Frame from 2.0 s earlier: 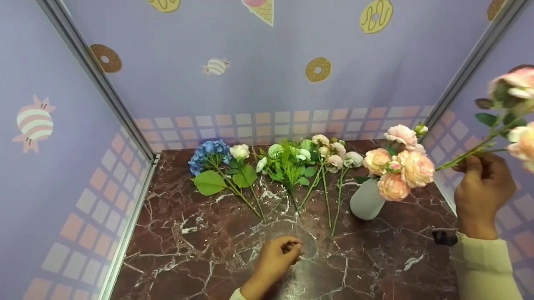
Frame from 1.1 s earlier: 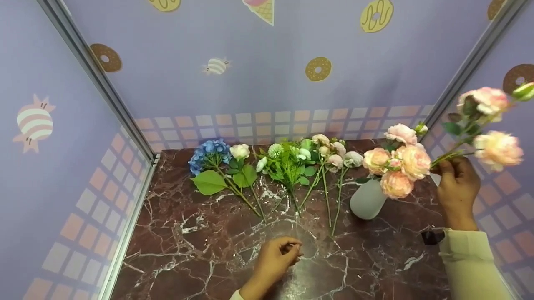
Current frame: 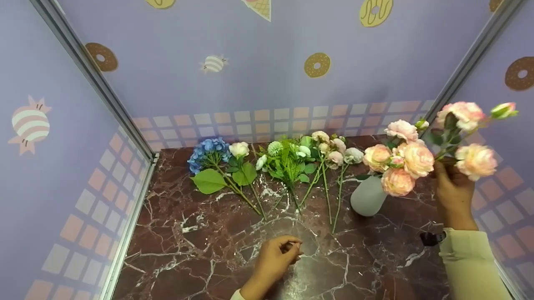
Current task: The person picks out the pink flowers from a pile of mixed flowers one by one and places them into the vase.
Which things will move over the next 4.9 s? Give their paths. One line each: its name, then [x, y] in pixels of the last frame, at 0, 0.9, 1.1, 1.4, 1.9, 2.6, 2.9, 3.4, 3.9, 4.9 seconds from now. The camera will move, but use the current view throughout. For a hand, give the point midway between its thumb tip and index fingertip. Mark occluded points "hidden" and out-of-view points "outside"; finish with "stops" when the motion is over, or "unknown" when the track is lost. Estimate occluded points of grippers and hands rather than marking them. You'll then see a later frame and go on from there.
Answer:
peach-pink rose stem with bud: [459, 140] [443, 145] [440, 142] [440, 141] [429, 143] stops
left hand: [300, 241] [299, 242] [300, 242] [303, 241] [299, 241] [300, 192] [304, 191] [302, 192] [301, 196] [302, 200]
right hand: [430, 157] [414, 162] [412, 160] [412, 159] [400, 164] [372, 216] [353, 231] [351, 238] [349, 243] [345, 247]

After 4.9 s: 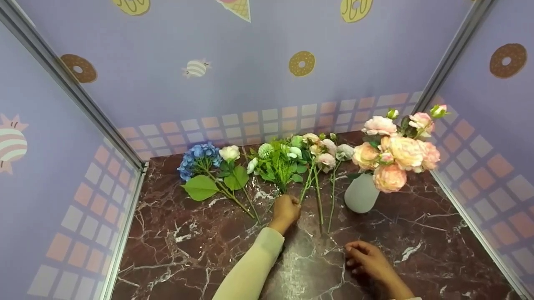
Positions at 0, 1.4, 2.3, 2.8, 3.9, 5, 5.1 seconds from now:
pale pink peony stem with bud: [323, 157] [324, 156] [328, 149] [325, 147] [319, 143] [323, 133] [321, 131]
cream-pink rose stem with leaves: [314, 150] [315, 150] [314, 159] [314, 160] [313, 161] [314, 165] [314, 166]
left hand: [296, 201] [303, 209] [307, 206] [306, 206] [302, 208] [303, 203] [303, 203]
right hand: [341, 246] [326, 243] stops

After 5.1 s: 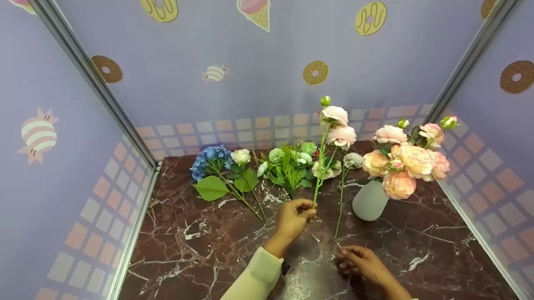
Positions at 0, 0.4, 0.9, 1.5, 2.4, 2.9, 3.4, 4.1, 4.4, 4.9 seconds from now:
pale pink peony stem with bud: [333, 137] [333, 132] [333, 127] [337, 122] [352, 116] [372, 124] [375, 131] [375, 139] [382, 143] [395, 149]
cream-pink rose stem with leaves: [325, 171] [322, 177] [319, 185] [312, 190] [311, 196] [310, 199] [308, 201] stops
left hand: [313, 206] [314, 205] [315, 203] [318, 204] [326, 204] [330, 209] [329, 215] [325, 215] [322, 213] [306, 211]
right hand: [336, 248] [333, 249] [333, 250] [337, 233] [339, 188] [342, 178] [349, 166] [350, 170] [354, 171] [365, 176]

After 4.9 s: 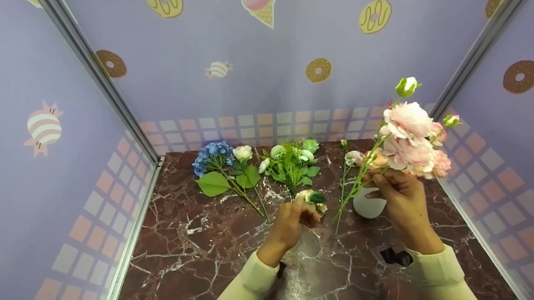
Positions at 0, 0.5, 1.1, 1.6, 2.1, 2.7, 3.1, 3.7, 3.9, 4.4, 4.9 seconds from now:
pale pink peony stem with bud: [397, 146] [404, 151] [409, 158] [446, 157] [494, 157] [502, 142] [486, 138] [473, 139] [474, 142] [492, 150] [501, 156]
cream-pink rose stem with leaves: [308, 199] [304, 203] [298, 201] [294, 202] [291, 205] [287, 212] stops
left hand: [308, 207] [293, 219] [273, 202] [254, 204] [247, 214] [251, 221] [258, 226] stops
right hand: [367, 173] [374, 177] [382, 182] [415, 177] [452, 172] [453, 154] [447, 152] [438, 154] [439, 156] [447, 159] [453, 157]

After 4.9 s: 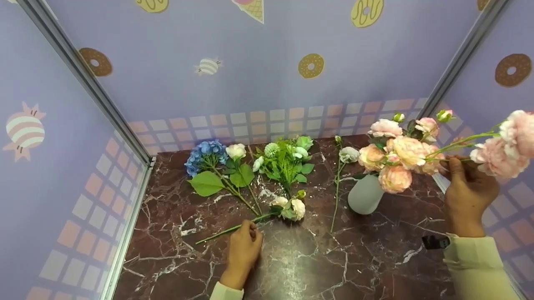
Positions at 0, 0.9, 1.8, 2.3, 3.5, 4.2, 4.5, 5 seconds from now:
pale pink peony stem with bud: [494, 150] [476, 150] [448, 163] [438, 168] [431, 167] stops
left hand: [254, 227] [252, 226] [256, 229] [256, 229] [234, 221] [228, 221] [228, 221] [229, 226]
right hand: [446, 153] [436, 158] [423, 162] [414, 169] [376, 207] [351, 223] [350, 224] [346, 226]

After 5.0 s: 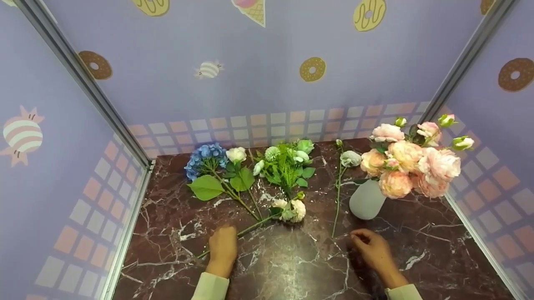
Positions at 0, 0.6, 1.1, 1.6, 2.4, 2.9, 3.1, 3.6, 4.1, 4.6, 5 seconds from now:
cream-pink rose stem with leaves: [283, 213] [287, 207] [292, 204] [296, 201] [299, 197] [301, 196] [304, 195] [312, 196] [315, 194] [326, 199] [331, 201]
left hand: [229, 231] [239, 236] [249, 239] [256, 240] [263, 242] [268, 243] [271, 243] [278, 245] [283, 245] [293, 249] [298, 253]
right hand: [347, 231] [345, 232] [340, 233] [336, 231] [330, 230] [327, 229] [326, 229] [320, 229] [316, 226] [312, 224] [310, 224]

